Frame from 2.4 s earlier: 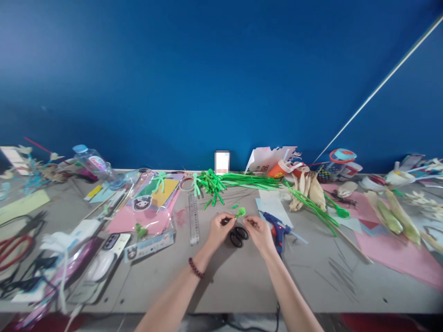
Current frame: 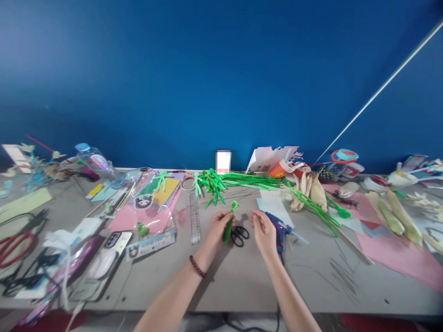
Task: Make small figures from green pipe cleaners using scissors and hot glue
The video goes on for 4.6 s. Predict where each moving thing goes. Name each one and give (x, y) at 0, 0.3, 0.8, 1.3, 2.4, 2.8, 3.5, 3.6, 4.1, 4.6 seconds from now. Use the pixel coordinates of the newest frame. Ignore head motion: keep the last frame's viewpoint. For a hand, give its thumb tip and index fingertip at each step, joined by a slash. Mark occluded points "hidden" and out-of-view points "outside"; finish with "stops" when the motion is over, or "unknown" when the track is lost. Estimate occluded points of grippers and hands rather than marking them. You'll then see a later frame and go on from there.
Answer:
blue hot glue gun: (280, 229) (280, 229) (279, 226) (280, 225) (255, 222) stops
right hand: (254, 216)/(250, 213) (259, 216)/(255, 214) (276, 229)/(285, 243) (277, 228)/(286, 245) (253, 232)/(255, 233) (254, 232)/(258, 234) (255, 233)/(261, 234) (256, 234)/(260, 232) stops

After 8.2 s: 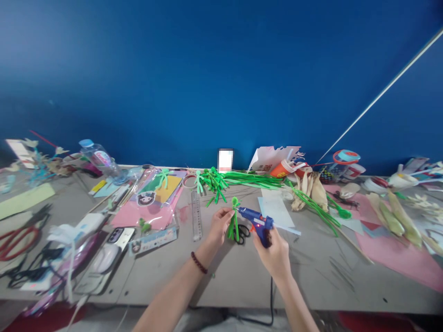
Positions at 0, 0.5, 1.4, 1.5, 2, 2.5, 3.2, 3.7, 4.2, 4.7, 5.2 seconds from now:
right hand: (258, 234)/(259, 227) (257, 235)/(259, 230) (256, 235)/(258, 237) (257, 234)/(256, 232) (254, 228)/(252, 233) (253, 229)/(252, 237) (252, 229)/(255, 243) stops

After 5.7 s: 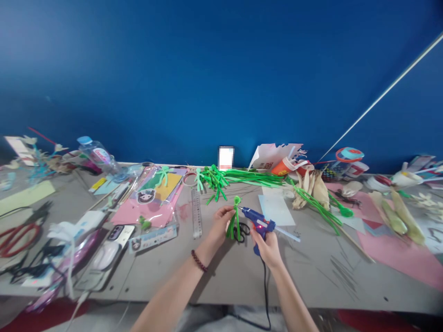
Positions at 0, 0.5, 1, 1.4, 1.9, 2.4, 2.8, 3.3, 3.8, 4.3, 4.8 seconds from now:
blue hot glue gun: (261, 223) (261, 224) (261, 223) (260, 223) (260, 224) (263, 223) (266, 223) (264, 221) (282, 225) (288, 213) (284, 211)
left hand: (236, 211)/(233, 209) (235, 210)/(232, 209) (235, 210)/(232, 209) (235, 211)/(232, 209) (235, 210)/(232, 208) (234, 210)/(231, 208) (234, 210)/(230, 208) (229, 206)/(226, 204) (229, 206)/(225, 204) (231, 208)/(227, 204) (239, 212)/(232, 210)
right hand: (252, 229)/(255, 241) (252, 229)/(253, 238) (252, 230)/(253, 239) (251, 230)/(252, 239) (251, 230)/(252, 238) (253, 228)/(255, 239) (257, 228)/(255, 233) (259, 224)/(255, 230) (271, 240)/(267, 226) (279, 227)/(278, 225) (282, 221)/(282, 221)

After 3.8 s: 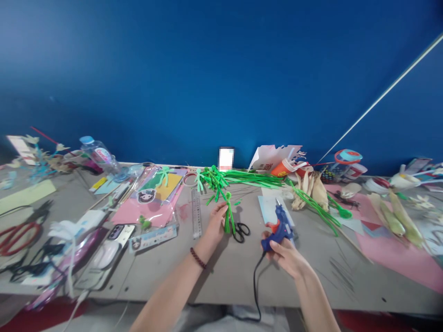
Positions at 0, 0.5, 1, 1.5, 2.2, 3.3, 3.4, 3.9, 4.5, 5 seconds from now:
green pipe cleaner figure: (229, 213) (229, 214) (236, 219) (230, 217) (237, 225) (241, 224) (241, 224) (240, 224) (240, 225) (238, 221)
blue hot glue gun: (281, 226) (287, 214) (284, 212) (281, 213) stops
left hand: (229, 206)/(225, 205) (231, 208)/(227, 204) (239, 212)/(232, 210) (237, 214)/(231, 211) (241, 225)/(238, 224) (239, 225)/(241, 226) (239, 226)/(241, 227) (238, 225)/(240, 228) (238, 226)/(240, 228) (235, 222)/(236, 225)
right hand: (271, 241)/(267, 227) (278, 228)/(277, 226) (282, 222)/(281, 222) (278, 220)/(281, 226) (244, 225)/(242, 213) (246, 225)/(244, 224) (246, 226)/(244, 225) (245, 226)/(242, 224) (246, 226)/(242, 226) (244, 224)/(243, 214)

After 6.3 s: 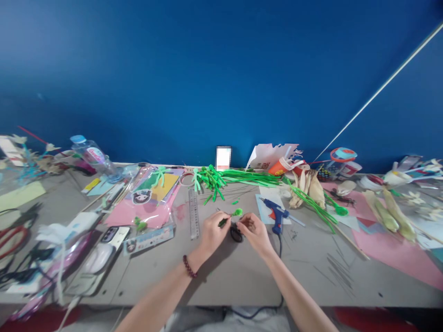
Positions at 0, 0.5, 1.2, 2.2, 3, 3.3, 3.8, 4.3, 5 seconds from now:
green pipe cleaner figure: (231, 217) (232, 220) (232, 223) (230, 221) (239, 220) (239, 220) (240, 223) stops
left hand: (230, 219)/(232, 221) (234, 217)/(233, 215) (234, 215)/(235, 217) (232, 216)/(231, 219) (236, 225)/(239, 223) (235, 225)/(237, 227) stops
right hand: (238, 224)/(242, 222) (242, 219)/(241, 220) (244, 220)/(241, 221) (248, 216)/(243, 211) (244, 219)/(245, 216) (243, 221)/(242, 215) (243, 225)/(240, 223) stops

